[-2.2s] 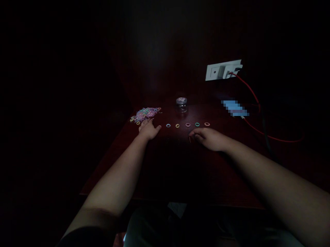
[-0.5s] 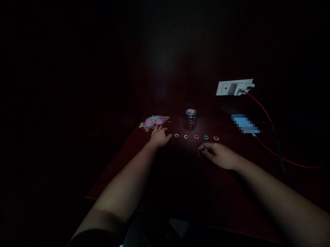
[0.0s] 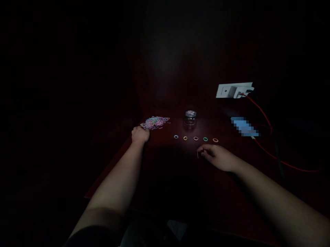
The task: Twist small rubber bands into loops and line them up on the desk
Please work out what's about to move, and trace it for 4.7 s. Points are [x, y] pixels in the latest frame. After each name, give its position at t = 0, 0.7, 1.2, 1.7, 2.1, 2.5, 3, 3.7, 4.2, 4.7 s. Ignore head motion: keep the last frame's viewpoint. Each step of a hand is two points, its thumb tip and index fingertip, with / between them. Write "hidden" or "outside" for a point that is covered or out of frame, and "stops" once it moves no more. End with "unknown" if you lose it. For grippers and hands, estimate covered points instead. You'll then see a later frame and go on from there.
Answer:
left hand: [148, 128]/[141, 127] [145, 131]/[146, 129] [147, 130]/[146, 127] [148, 131]/[148, 126] [147, 131]/[147, 127] [150, 131]/[150, 123] [150, 129]/[150, 125] [145, 128]/[145, 122] [155, 129]/[156, 126] [158, 132]/[161, 129]

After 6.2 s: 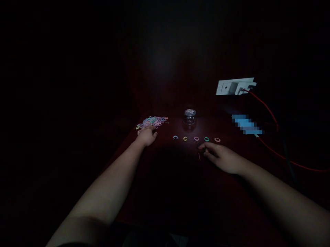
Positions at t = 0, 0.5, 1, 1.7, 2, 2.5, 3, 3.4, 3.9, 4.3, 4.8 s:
left hand: [157, 133]/[156, 128] [157, 129]/[155, 126] [156, 129]/[155, 127] [153, 127]/[154, 127] [151, 125]/[153, 126] [153, 125]/[153, 126] [152, 124]/[152, 125] [151, 123]/[152, 123] [154, 124]/[155, 125] [148, 123]/[150, 125] [149, 127]/[150, 128]

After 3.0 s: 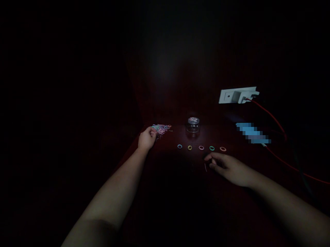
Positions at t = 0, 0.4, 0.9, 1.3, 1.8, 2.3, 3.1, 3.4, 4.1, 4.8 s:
left hand: [156, 133]/[156, 133] [154, 132]/[155, 132] [158, 133]/[159, 133] [152, 132]/[153, 133] [153, 135]/[153, 136] [151, 134]/[152, 133] [147, 132]/[146, 133] [149, 135]/[149, 134] [152, 137]/[152, 133] [149, 133]/[149, 133]

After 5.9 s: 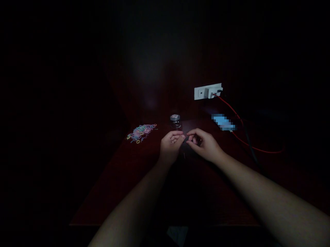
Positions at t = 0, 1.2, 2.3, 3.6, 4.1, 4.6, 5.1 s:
thin small rubber band: [186, 139] [188, 148] [187, 149] [191, 152] [192, 150] [193, 152] [195, 155]
left hand: [185, 136]/[182, 133] [185, 150]/[186, 149] [185, 150]/[186, 151] [183, 153]/[185, 149] [184, 153]/[185, 149] [184, 153]/[186, 150] [184, 158]/[198, 154]
right hand: [188, 142]/[187, 136] [191, 149]/[191, 151] [189, 151]/[189, 153] [195, 154]/[194, 153] [195, 150]/[194, 151] [197, 155]/[193, 153] [198, 157]/[193, 153]

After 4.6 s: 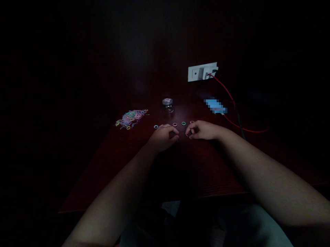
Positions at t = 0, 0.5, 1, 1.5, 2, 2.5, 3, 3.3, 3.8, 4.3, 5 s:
left hand: [177, 137]/[178, 134] [177, 141]/[190, 137] [177, 141]/[188, 139] [177, 143]/[190, 141] [177, 143]/[190, 141] [177, 144]/[189, 140] [177, 143]/[189, 141] [172, 140]/[175, 135] [174, 141]/[178, 138] [175, 140]/[177, 136] [178, 140]/[177, 138]
right hand: [190, 138]/[186, 136] [191, 139]/[186, 136] [191, 136]/[185, 137] [189, 135]/[187, 137] [189, 132]/[188, 133] [187, 134]/[190, 134] [186, 133]/[190, 134] [186, 128]/[188, 133] [187, 135]/[188, 134] [189, 137]/[190, 136] [184, 137]/[191, 139]

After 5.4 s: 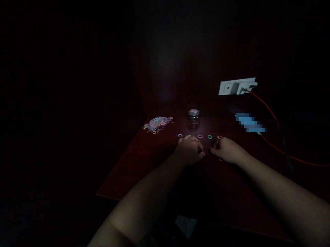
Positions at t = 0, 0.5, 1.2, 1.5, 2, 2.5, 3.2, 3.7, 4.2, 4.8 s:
left hand: [204, 154]/[202, 151] [205, 153]/[203, 150] [200, 141]/[200, 143] [198, 139]/[198, 141] [193, 137]/[193, 139] [155, 130]/[152, 127] [155, 124]/[155, 121] [157, 124]/[155, 122] [154, 122]/[153, 118] [150, 119]/[151, 118]
right hand: [210, 150]/[218, 157] [212, 147]/[218, 154] [214, 147]/[221, 152] [215, 147]/[219, 152] [215, 148]/[219, 151] [215, 148]/[219, 151] [215, 148]/[217, 150] [215, 151]/[215, 150] [211, 147]/[212, 149] [210, 152]/[209, 151]

